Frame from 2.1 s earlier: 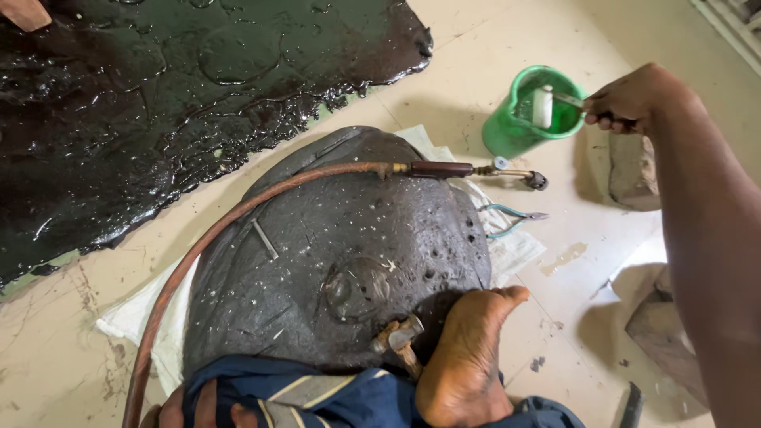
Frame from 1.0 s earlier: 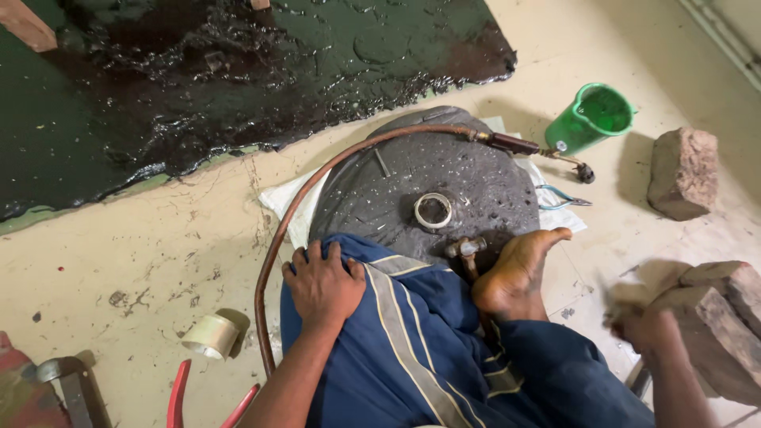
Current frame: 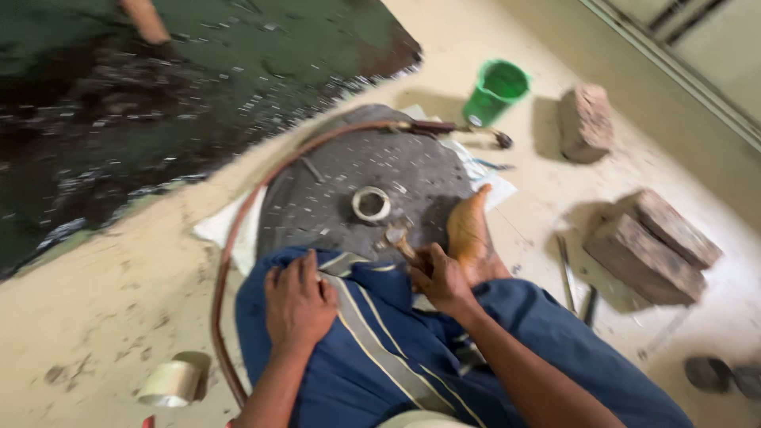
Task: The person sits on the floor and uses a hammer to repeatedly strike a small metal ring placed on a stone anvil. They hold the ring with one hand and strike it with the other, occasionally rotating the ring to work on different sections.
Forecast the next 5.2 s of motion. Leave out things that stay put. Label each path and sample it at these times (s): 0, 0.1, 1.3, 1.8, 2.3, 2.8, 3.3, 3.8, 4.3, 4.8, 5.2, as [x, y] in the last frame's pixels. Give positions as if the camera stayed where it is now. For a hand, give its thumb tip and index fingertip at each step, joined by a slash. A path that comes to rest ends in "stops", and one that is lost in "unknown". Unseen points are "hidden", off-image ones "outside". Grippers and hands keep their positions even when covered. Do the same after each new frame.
small silver metal ring: [371, 204] [371, 204] [371, 204] [371, 204] [371, 204] [371, 204] [368, 198] [337, 183] [359, 189] [365, 195] [367, 192]
wooden-handled hammer: [408, 251] [422, 252] [402, 139] [341, 123] [244, 99] [432, 246] [411, 275] [423, 281] [422, 282] [415, 213] [396, 211]
left hand: [324, 279]/[310, 249] [325, 279]/[310, 247] outside outside outside [179, 421]/outside [384, 217]/[367, 175] [348, 204]/[335, 158] [358, 180]/[360, 164] [369, 188]/[373, 173] [364, 177]/[369, 161]
right hand: [412, 269]/[423, 258] [429, 264]/[438, 251] [427, 193]/[430, 184] [257, 147]/[261, 132] [237, 140]/[233, 116] [446, 262]/[437, 252] [423, 295]/[415, 269] [433, 298]/[423, 270] [432, 289]/[424, 274] [428, 237]/[424, 204] [409, 233]/[402, 203]

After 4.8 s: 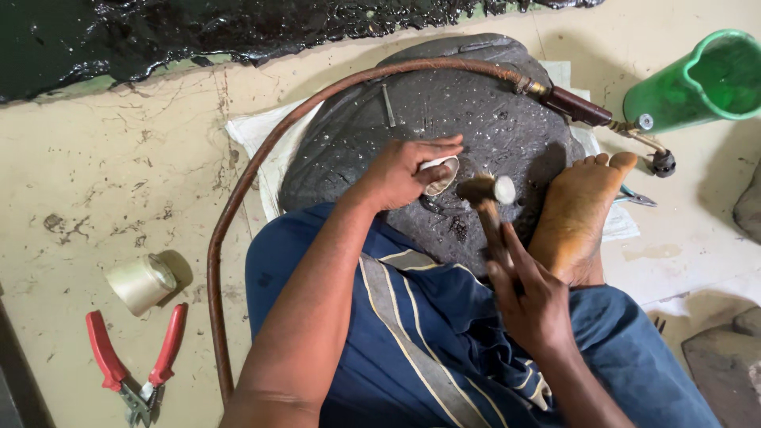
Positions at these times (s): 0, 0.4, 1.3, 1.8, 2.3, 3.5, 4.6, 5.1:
wooden-handled hammer: [491, 226] [468, 209] [479, 225] [480, 222] [464, 208] [461, 208] [460, 212] [480, 232]
left hand: [448, 168]/[463, 149] [449, 150]/[465, 131] [464, 137]/[456, 143] [454, 124]/[460, 154] [450, 120]/[469, 156] [425, 115]/[459, 155] [429, 121]/[453, 159] [423, 127]/[450, 156]
right hand: [493, 268]/[510, 226] [472, 246]/[482, 207] [478, 265]/[495, 228] [480, 265]/[495, 230] [466, 248]/[478, 211] [475, 254]/[484, 221] [470, 253]/[478, 219] [471, 254]/[485, 223]

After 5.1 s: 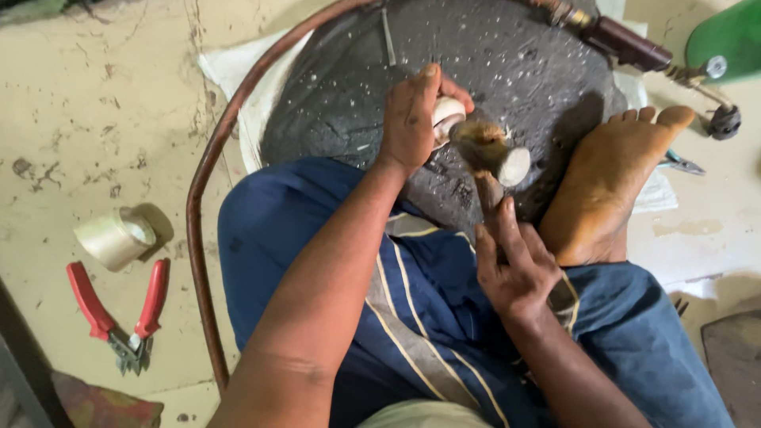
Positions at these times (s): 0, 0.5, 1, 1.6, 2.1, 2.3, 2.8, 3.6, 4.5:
wooden-handled hammer: [491, 196] [507, 186] [469, 169] [466, 171] [507, 194] [464, 169] [461, 171] [500, 196] [472, 182]
left hand: [431, 65]/[464, 104] [447, 72]/[460, 99] [433, 61]/[460, 112] [446, 50]/[462, 111] [431, 60]/[456, 113] [428, 62]/[456, 108] [443, 51]/[461, 111] [423, 66]/[448, 102] [427, 65]/[449, 105]
right hand: [478, 219]/[497, 186] [491, 218]/[521, 187] [475, 220]/[483, 188] [468, 217]/[478, 179] [491, 222]/[511, 197] [475, 221]/[489, 186] [471, 220]/[484, 182] [481, 218]/[498, 186] [477, 226]/[493, 192]

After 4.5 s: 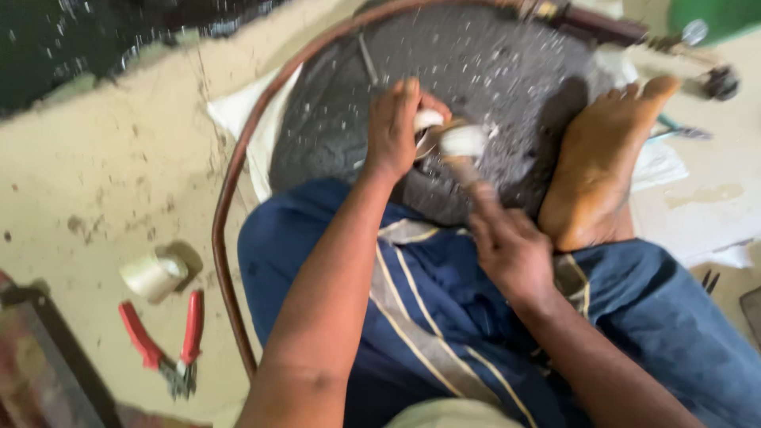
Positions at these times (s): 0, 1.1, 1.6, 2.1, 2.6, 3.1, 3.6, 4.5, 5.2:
wooden-handled hammer: [471, 181] [479, 191] [472, 171] [498, 185] [476, 166] [470, 179] [519, 171] [487, 168] [452, 170]
left hand: [410, 79]/[439, 112] [416, 75]/[442, 118] [423, 81]/[438, 103] [428, 102]/[425, 91] [421, 86]/[435, 99] [432, 100]/[429, 92] [439, 101]/[428, 67] [435, 97]/[444, 87] [413, 69]/[448, 111]
right hand: [483, 222]/[492, 188] [484, 227]/[497, 194] [484, 216]/[496, 181] [488, 212]/[501, 177] [485, 214]/[498, 176] [485, 217]/[495, 182] [502, 212]/[517, 182] [491, 215]/[508, 178] [471, 219]/[470, 184]

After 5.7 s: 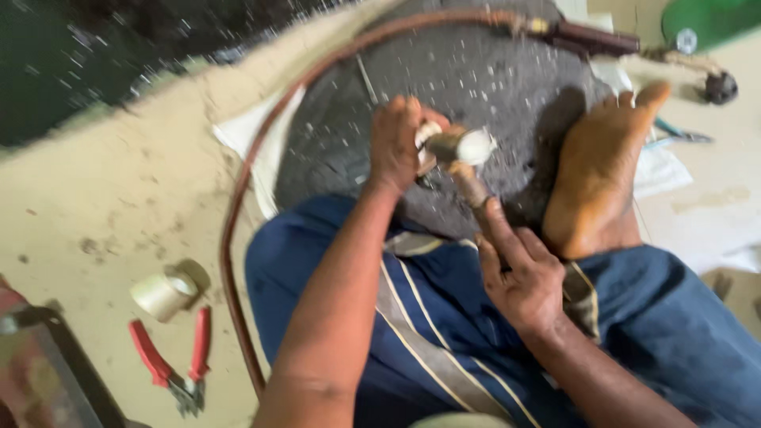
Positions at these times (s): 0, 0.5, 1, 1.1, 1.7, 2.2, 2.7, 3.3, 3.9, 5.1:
wooden-handled hammer: [471, 188] [462, 181] [497, 199] [456, 187] [458, 185] [454, 185] [455, 180] [464, 185] [457, 183] [454, 185]
left hand: [416, 106]/[439, 125] [425, 94]/[444, 113] [417, 111]/[433, 125] [409, 107]/[436, 128] [428, 119]/[433, 111] [398, 89]/[433, 111] [411, 101]/[437, 131] [421, 88]/[445, 127] [409, 99]/[438, 130] [405, 97]/[439, 124]
right hand: [484, 231]/[493, 199] [483, 235]/[487, 198] [488, 231]/[499, 199] [479, 235]/[477, 201] [481, 237]/[485, 201] [472, 232]/[470, 197] [477, 236]/[481, 198] [481, 237]/[489, 202] [474, 234]/[477, 198] [472, 238]/[473, 202]

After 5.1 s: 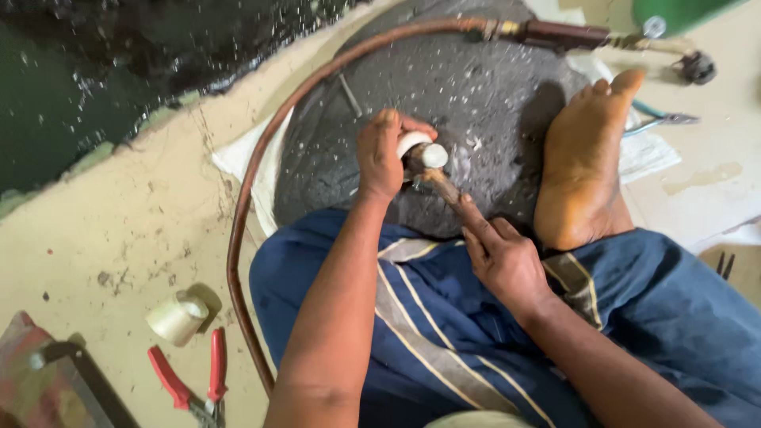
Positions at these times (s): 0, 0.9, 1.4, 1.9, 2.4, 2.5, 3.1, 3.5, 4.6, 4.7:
wooden-handled hammer: [445, 189] [455, 198] [445, 189] [446, 180] [491, 199] [446, 190] [448, 181] [455, 192] [448, 191] [450, 185]
left hand: [387, 110]/[424, 132] [395, 116]/[424, 135] [387, 105]/[425, 124] [403, 126]/[420, 126] [401, 126]/[424, 138] [399, 129]/[425, 137] [394, 112]/[430, 139] [389, 118]/[421, 135] [382, 120]/[414, 131] [381, 122]/[414, 129]
right hand: [468, 239]/[464, 203] [477, 240]/[482, 206] [467, 235]/[463, 199] [473, 237]/[472, 200] [488, 232]/[495, 202] [472, 233]/[466, 200] [474, 239]/[473, 202] [477, 237]/[477, 206] [469, 241]/[467, 206] [474, 241]/[476, 206]

